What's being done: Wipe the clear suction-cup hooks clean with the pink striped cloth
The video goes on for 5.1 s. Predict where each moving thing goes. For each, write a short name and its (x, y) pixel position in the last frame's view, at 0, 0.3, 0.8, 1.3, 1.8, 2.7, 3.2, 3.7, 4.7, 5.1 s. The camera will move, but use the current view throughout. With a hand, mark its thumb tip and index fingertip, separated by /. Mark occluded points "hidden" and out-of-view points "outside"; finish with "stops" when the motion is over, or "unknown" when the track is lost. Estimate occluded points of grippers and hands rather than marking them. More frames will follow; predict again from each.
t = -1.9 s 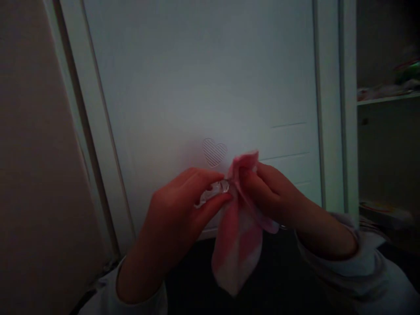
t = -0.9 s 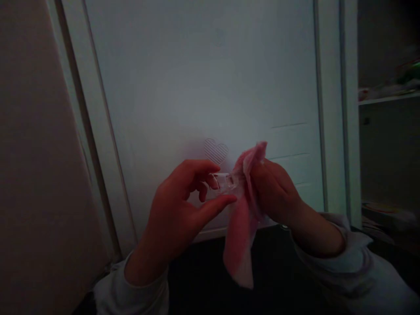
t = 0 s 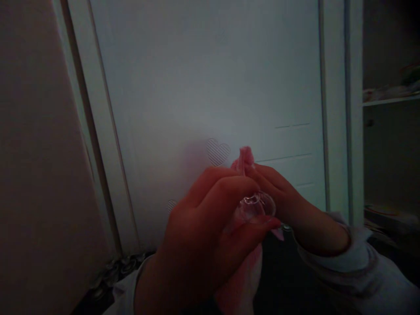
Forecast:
pink and white striped cloth: (245, 262) (245, 275) (252, 272) (251, 169) (260, 190) (244, 243) (244, 249) (238, 238) (225, 215) (230, 238)
small clear stemmed glass: (256, 207) (263, 208) (257, 208) (252, 204) (247, 206) (245, 200) (242, 194) (222, 171) (213, 173) (215, 179)
left hand: (276, 221)/(268, 206) (274, 220)/(275, 203) (274, 218)/(270, 206) (273, 221)/(270, 207) (267, 224)/(260, 207) (254, 207)/(263, 194) (255, 204)/(258, 186) (222, 179)/(208, 163) (206, 171)/(203, 160) (219, 179)/(212, 169)
right hand: (238, 165)/(238, 193) (236, 167)/(238, 190) (235, 166)/(239, 194) (241, 163)/(239, 183) (250, 157)/(249, 175) (235, 175)/(238, 192) (235, 171)/(233, 184) unknown

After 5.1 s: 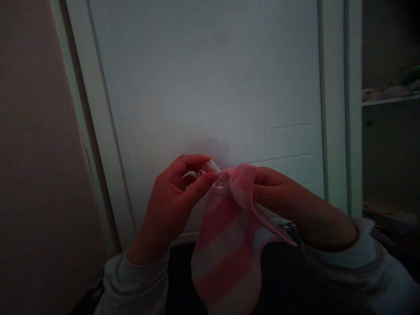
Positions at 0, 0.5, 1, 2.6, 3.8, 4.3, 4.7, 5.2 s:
pink and white striped cloth: (231, 234) (232, 244) (219, 241) hidden (230, 208) (234, 208) (232, 210) (231, 216)
small clear stemmed glass: (215, 174) (223, 175) (230, 167) (242, 179) (222, 171) (222, 173) (225, 171) (222, 177)
left hand: (219, 174)/(212, 164) (209, 168)/(221, 162) (221, 175)/(216, 148) (225, 190)/(229, 190) (230, 190)/(223, 168) (230, 190)/(224, 168) (232, 190)/(225, 169) (230, 193)/(225, 169)

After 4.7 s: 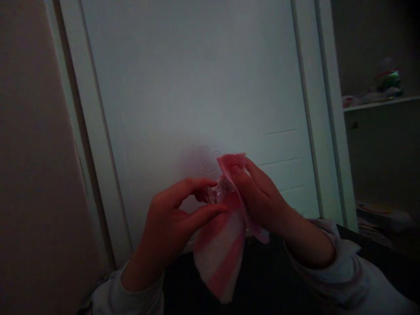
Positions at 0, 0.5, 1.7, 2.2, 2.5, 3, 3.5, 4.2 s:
pink and white striped cloth: (226, 227) (225, 233) (228, 238) (232, 240) (241, 244) (224, 245) (203, 253) (227, 267)
small clear stemmed glass: (218, 190) (216, 195) (219, 195) (218, 201) (217, 203) (212, 197) (209, 196) (214, 197)
left hand: (225, 209)/(218, 188) (223, 212)/(217, 188) (226, 217)/(215, 201) (230, 224)/(213, 209) (227, 218)/(206, 212) (209, 183)/(206, 199) (207, 181)/(201, 200) (210, 184)/(202, 202)
right hand: (230, 168)/(220, 173) (222, 190)/(223, 188) (226, 180)/(225, 189) (226, 180)/(224, 192) (225, 180)/(228, 201) (219, 201)/(205, 204) (218, 200)/(204, 203) (216, 194)/(216, 204)

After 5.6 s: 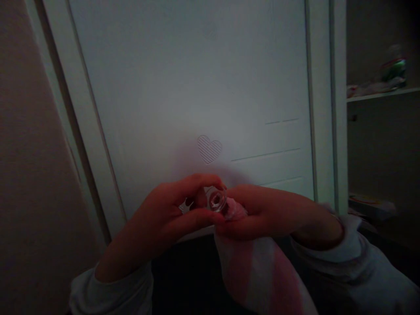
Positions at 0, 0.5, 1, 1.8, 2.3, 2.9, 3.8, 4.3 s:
pink and white striped cloth: (257, 267) (268, 280) (257, 282) (229, 250) (227, 241) (249, 256) (233, 220) (255, 218)
small clear stemmed glass: (217, 201) (216, 219) (206, 211) (220, 173) (229, 160) (198, 188) (198, 155) (217, 166)
left hand: (224, 215)/(229, 195) (236, 248)/(240, 206) (225, 226)/(215, 212) (211, 187)/(200, 179) (217, 193)/(204, 208) (209, 200)/(207, 186) (189, 132)/(186, 163) (218, 181)/(215, 168)
right hand: (218, 234)/(226, 235) (229, 268)/(241, 259) (215, 258)/(233, 250) (210, 200)/(218, 204) (216, 179)/(219, 182) (202, 208)/(196, 204) (213, 131)/(212, 156) (225, 131)/(227, 154)

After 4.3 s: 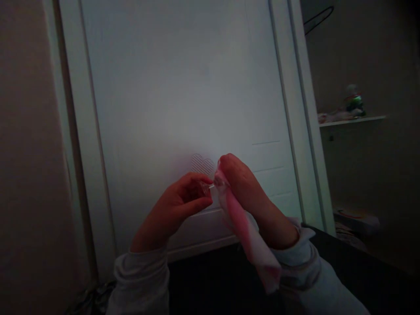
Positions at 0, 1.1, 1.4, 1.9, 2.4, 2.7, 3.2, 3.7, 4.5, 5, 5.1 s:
pink and white striped cloth: (244, 229) (208, 209) (212, 216) (222, 217) (211, 236) (234, 227) (227, 211) (227, 213) (229, 218) (227, 213) (236, 220)
small clear stemmed glass: (213, 184) (199, 185) (205, 191) (212, 185) (204, 195) (203, 192) (207, 185) (212, 193) (215, 193) (212, 190) (213, 187)
left hand: (214, 197)/(211, 186) (196, 199)/(194, 173) (203, 203)/(205, 179) (212, 200)/(215, 182) (201, 202)/(201, 195) (195, 198)/(195, 191) (208, 195)/(204, 187) (214, 206)/(212, 192) (218, 209)/(218, 195) (213, 202)/(213, 189) (215, 195)/(215, 191)
right hand: (219, 156)/(221, 174) (221, 186)/(207, 185) (221, 195)/(214, 192) (222, 183)/(222, 185) (226, 205)/(215, 205) (228, 178)/(225, 188) (224, 173)/(224, 187) (225, 184)/(222, 189) (221, 186)/(224, 193) (219, 187)/(223, 190) (221, 183)/(226, 189)

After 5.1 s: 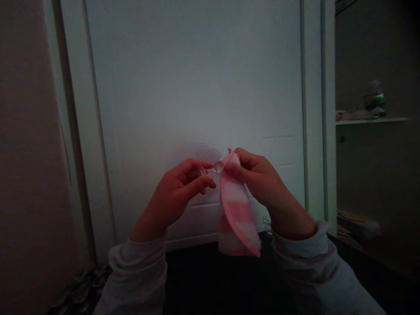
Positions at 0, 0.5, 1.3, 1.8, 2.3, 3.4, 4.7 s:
pink and white striped cloth: (236, 207) (233, 196) (224, 197) (229, 198) (240, 212) (229, 203) (234, 185)
small clear stemmed glass: (213, 169) (212, 162) (201, 159) (210, 164) (213, 167) (199, 159) (211, 161)
left hand: (214, 177)/(214, 174) (209, 164)/(208, 161) (181, 141)/(187, 169) (192, 147)/(202, 182) (206, 178)/(213, 160) (196, 171)/(187, 142) (300, 292)/(289, 260)
right hand: (222, 166)/(228, 173) (225, 159)/(230, 169) (213, 167)/(211, 170) (218, 166)/(215, 165) (223, 164)/(224, 169) (212, 162)/(210, 165) (221, 165)/(228, 171)

